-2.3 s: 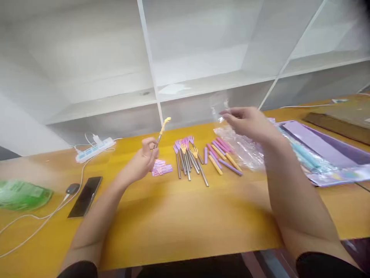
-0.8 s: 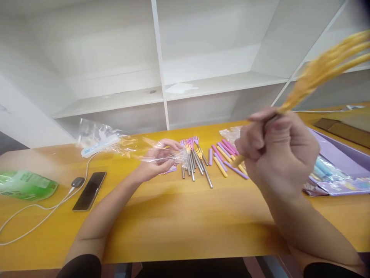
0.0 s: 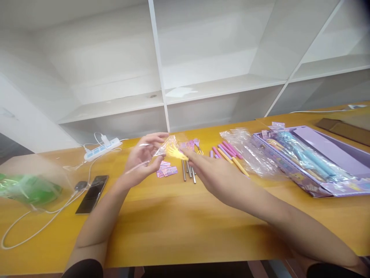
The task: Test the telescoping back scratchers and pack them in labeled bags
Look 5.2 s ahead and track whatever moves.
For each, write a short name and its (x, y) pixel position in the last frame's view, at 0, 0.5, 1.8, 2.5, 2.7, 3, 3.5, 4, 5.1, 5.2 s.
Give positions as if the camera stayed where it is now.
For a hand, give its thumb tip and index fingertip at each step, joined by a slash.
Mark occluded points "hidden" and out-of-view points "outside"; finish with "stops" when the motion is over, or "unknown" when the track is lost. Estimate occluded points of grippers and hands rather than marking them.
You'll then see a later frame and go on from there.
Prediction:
yellow back scratcher with yellow grip: (185, 157) (192, 154) (192, 159) (183, 149) (176, 143) (171, 144) (164, 149) (147, 152) (159, 143) (158, 143)
long clear plastic bag: (104, 166) (103, 148) (119, 145) (115, 139) (117, 140) (124, 142) (131, 148) (141, 151) (155, 139) (154, 139)
left hand: (165, 158)/(165, 143) (158, 148)/(159, 132) (171, 155)/(171, 150) (163, 146)/(159, 140) (154, 140)/(151, 135) (159, 142)/(157, 141) (172, 150)/(171, 148) (180, 157)/(182, 156) (183, 164)/(183, 165) (183, 163)/(184, 165)
right hand: (196, 168)/(178, 150) (191, 152)/(194, 159) (189, 157)/(199, 168) (197, 154)/(197, 153) (199, 145)/(204, 150) (191, 147)/(199, 149) (186, 152)/(195, 149) (189, 157)/(188, 163) (182, 169)/(183, 171) (182, 169)/(184, 170)

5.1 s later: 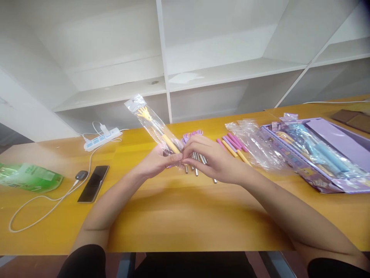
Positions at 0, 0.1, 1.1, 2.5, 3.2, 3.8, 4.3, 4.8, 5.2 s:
yellow back scratcher with yellow grip: (161, 133) (160, 133) (158, 136) (161, 158) (161, 171) (161, 171) (168, 171) (170, 170) (170, 175)
long clear plastic bag: (156, 129) (154, 128) (151, 128) (159, 151) (162, 168) (161, 167) (167, 166) (169, 163) (168, 168)
small purple label card: hidden hidden hidden hidden (170, 161) (177, 140) (160, 162) (162, 162) (161, 168)
left hand: (187, 156)/(186, 158) (187, 155)/(187, 157) (188, 166)/(187, 162) (150, 125)/(148, 123) (157, 138)/(159, 133) (161, 137)/(160, 141) (161, 136)/(158, 148) (161, 133)/(164, 130) (152, 130)/(159, 131)
right hand: (185, 162)/(186, 164) (185, 162)/(188, 163) (178, 164)/(180, 171) (172, 189)/(174, 194) (173, 164)/(173, 161) (177, 141)/(182, 144) (161, 164)/(160, 168) (163, 164)/(160, 166) (160, 170)/(157, 172)

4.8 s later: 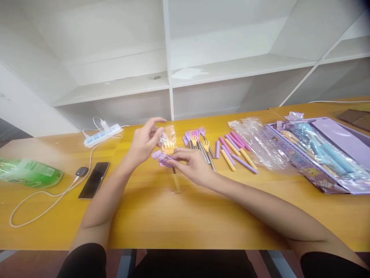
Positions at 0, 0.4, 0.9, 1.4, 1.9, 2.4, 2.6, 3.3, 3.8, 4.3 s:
yellow back scratcher with yellow grip: (173, 168) (173, 173) (174, 174) (174, 176) (175, 181) (175, 185) (174, 185) (178, 179) (173, 154) (166, 155)
long clear plastic bag: (172, 161) (171, 166) (171, 166) (173, 173) (174, 177) (174, 180) (173, 180) (178, 175) (173, 152) (167, 151)
small purple label card: (165, 159) (165, 165) (165, 165) (182, 131) (163, 138) (159, 148) (158, 149) (173, 145) (173, 132) (172, 129)
left hand: (165, 130)/(167, 127) (155, 126)/(162, 127) (159, 135)/(163, 130) (166, 131)/(164, 135) (164, 134)/(165, 139) (166, 135)/(163, 149) (166, 135)/(163, 149) (171, 140)/(173, 129) (184, 145)/(183, 143) (179, 142)/(177, 139)
right hand: (166, 161)/(163, 164) (163, 168)/(160, 169) (163, 168)/(160, 170) (189, 129)/(182, 138) (176, 135)/(163, 134) (162, 142)/(169, 147) (165, 147)/(169, 149) (176, 134)/(170, 122) (182, 129)/(172, 130) (183, 137)/(180, 139)

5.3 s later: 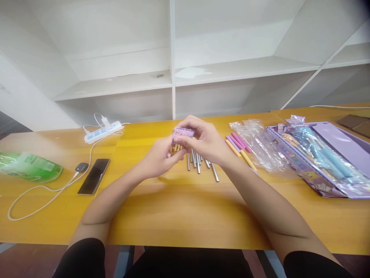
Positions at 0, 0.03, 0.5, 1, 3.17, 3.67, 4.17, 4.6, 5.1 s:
yellow back scratcher with yellow grip: (175, 151) (175, 151) (173, 151) (166, 145) (329, 156) stops
long clear plastic bag: (176, 149) (176, 149) (174, 149) (165, 144) (326, 152) stops
small purple label card: (183, 133) (183, 133) (181, 130) (161, 119) (288, 123) stops
yellow back scratcher with bare metal shaft: (212, 165) (212, 165) (212, 165) (212, 165) (212, 165) (212, 165) (212, 165) (209, 159) (221, 153)
left hand: (188, 151)/(184, 150) (188, 151)/(184, 151) (188, 145)/(183, 144) (172, 126)/(168, 123) (187, 187)/(188, 191) (186, 187)/(188, 192) unknown

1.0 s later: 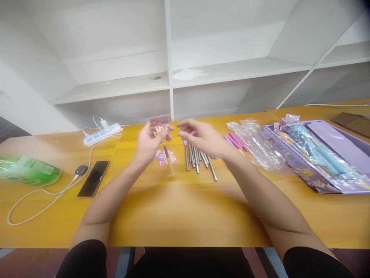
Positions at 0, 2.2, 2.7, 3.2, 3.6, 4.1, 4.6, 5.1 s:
yellow back scratcher with yellow grip: (165, 147) (324, 154) stops
long clear plastic bag: (164, 145) (320, 150) stops
small purple label card: (160, 121) (283, 123) stops
yellow back scratcher with bare metal shaft: (210, 164) (210, 164) (210, 164) (210, 164) (208, 160) (219, 153) (179, 128) (158, 118)
left hand: (170, 128)/(166, 125) (186, 187)/(188, 192) (186, 188)/(188, 192) unknown

